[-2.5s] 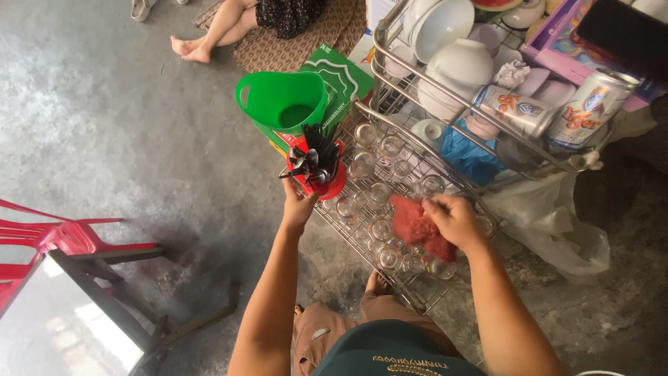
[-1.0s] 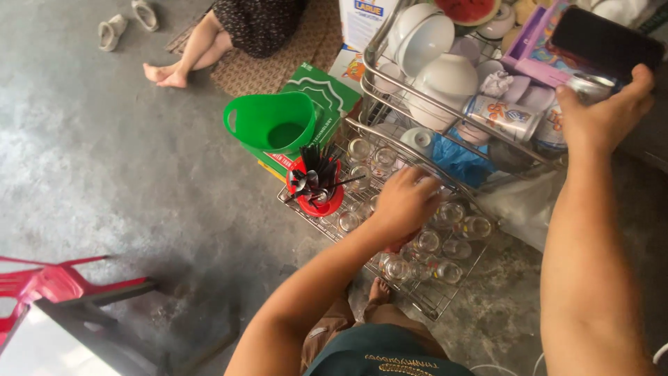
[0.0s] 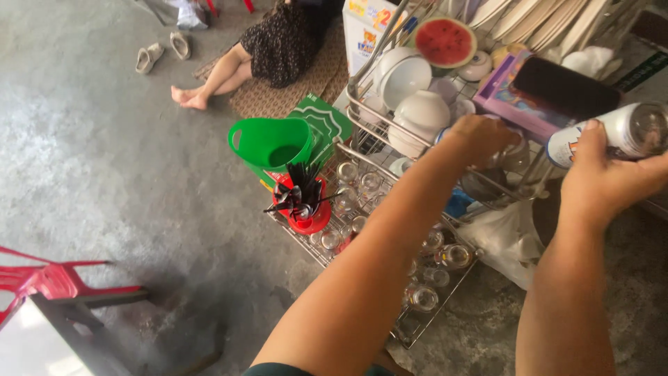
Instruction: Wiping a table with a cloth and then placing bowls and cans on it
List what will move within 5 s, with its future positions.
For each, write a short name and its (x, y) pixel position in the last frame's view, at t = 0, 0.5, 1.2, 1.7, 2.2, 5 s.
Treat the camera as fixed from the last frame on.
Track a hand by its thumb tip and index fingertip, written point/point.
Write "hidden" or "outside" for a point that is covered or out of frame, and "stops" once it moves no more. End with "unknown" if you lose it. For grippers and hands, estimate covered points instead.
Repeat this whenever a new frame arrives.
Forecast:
silver Tiger beer can: (605, 136) (350, 239) outside outside (33, 340) (19, 322)
silver Tiger beer can: (485, 146) (427, 129) outside outside outside hidden
left hand: (489, 153)/(516, 142) (442, 155)/(424, 88) outside outside outside unknown

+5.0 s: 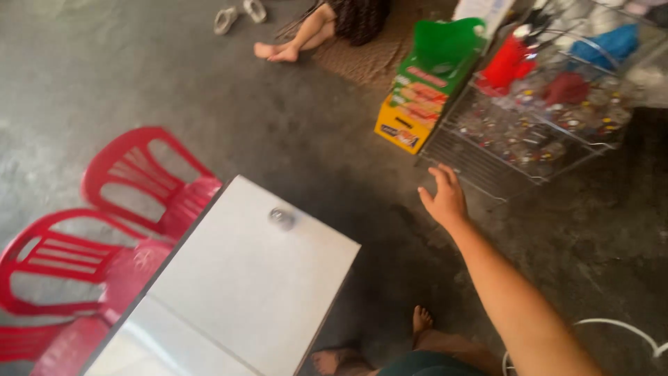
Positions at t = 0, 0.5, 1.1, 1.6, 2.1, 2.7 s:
right hand: (421, 190)/(431, 170) (522, 180)/(523, 175) (575, 126)/(574, 125) (638, 39)/(638, 35) (576, 11)/outside (574, 4)/outside

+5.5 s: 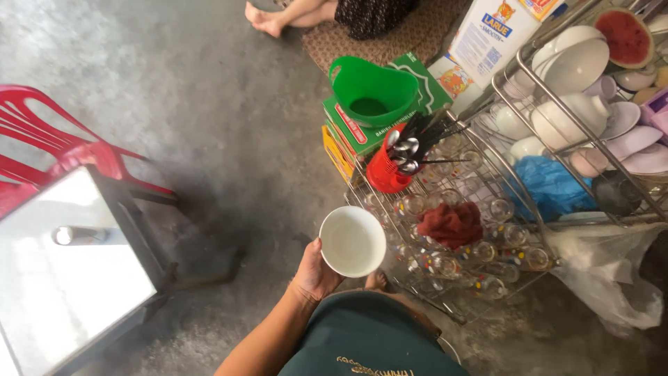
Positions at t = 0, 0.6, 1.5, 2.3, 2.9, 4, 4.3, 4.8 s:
red cloth: (450, 223) (447, 219) (404, 280) (431, 251) (373, 257) (207, 245) (191, 236) (133, 172)
small white bowl: (352, 241) (397, 233) (437, 212) (406, 207) (319, 233) (161, 270) (121, 221) (134, 230)
left hand: (315, 236)/(348, 231) (368, 224)/(389, 218) (442, 247)/(437, 192) (406, 229)/(401, 185) (322, 249)/(310, 221) (150, 272)/(142, 244) (113, 251)/(96, 227) (101, 223)/(117, 213)
right hand: outside (457, 231)/(463, 219) (432, 204)/(418, 202) (414, 219)/(422, 203) (350, 235)/(359, 223) (198, 237)/(190, 233) (160, 223)/(164, 211) (120, 198)/(105, 207)

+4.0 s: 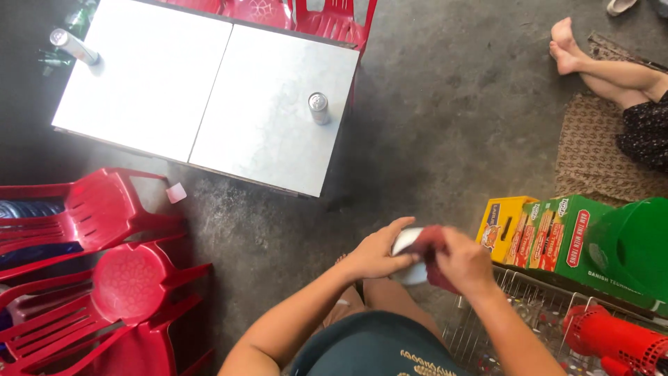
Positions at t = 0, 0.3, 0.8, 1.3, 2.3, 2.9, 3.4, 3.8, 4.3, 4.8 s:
red cloth: (433, 256) (440, 241) (473, 153) (408, 116) (430, 118) (435, 123) (465, 180) (491, 329) outside outside
small white bowl: (410, 256) (444, 200) (433, 205) (396, 44) (331, 50) (327, 49) (331, 28) stops
left hand: (416, 260)/(418, 221) (417, 220)/(426, 188) (424, 183)/(429, 177) (387, 74)/(378, 48) (320, 52)/(318, 55) (318, 45)/(312, 56) (330, 34)/(325, 38) (470, 118)/(468, 114) outside outside
right hand: (440, 249)/(441, 240) (438, 215)/(442, 202) (441, 168)/(425, 162) (410, 100)/(418, 97) (436, 137)/(448, 144) (437, 145)/(447, 153) (451, 186)/(462, 198) (486, 319)/(490, 327) outside outside

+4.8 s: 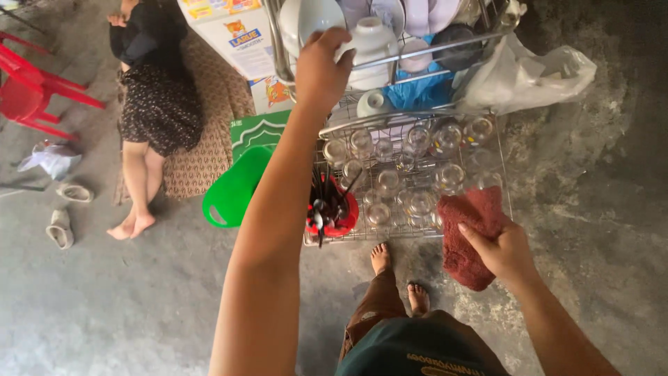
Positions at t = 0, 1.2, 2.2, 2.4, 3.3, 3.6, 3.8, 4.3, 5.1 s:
red cloth: (472, 235) (474, 244) (399, 227) (343, 270) outside outside outside outside outside
small white bowl: (372, 44) (366, 53) (303, 217) (328, 303) outside outside outside outside outside
left hand: (348, 55)/(348, 41) (348, 68)/(381, 34) (283, 252)/(296, 180) (327, 303)/(313, 255) outside outside outside outside outside
right hand: (463, 229)/(471, 230) (471, 234)/(479, 240) (403, 242)/(399, 215) (331, 293)/(298, 305) outside outside outside outside outside

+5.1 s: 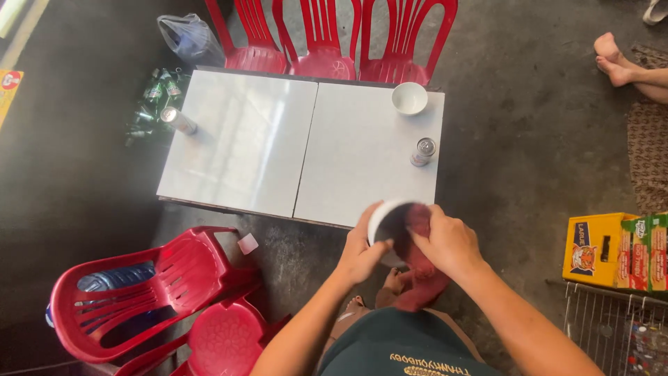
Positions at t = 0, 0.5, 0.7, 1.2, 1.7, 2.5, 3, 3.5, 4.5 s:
red cloth: (420, 256) (472, 251) (494, 264) (510, 285) (503, 294) outside outside outside outside
small white bowl: (395, 230) (417, 225) (408, 195) (400, 196) (399, 197) (414, 181) (414, 181) hidden hidden
left hand: (392, 245)/(382, 204) (399, 225)/(398, 211) (391, 206)/(386, 192) (379, 205)/(378, 196) (381, 202)/(367, 199) (360, 230)/(353, 228) (562, 273)/(550, 260) outside outside
right hand: (412, 231)/(421, 219) (474, 238)/(482, 217) (495, 264)/(505, 248) (512, 280)/(523, 270) (507, 291)/(519, 277) (583, 364)/(592, 364) outside outside outside

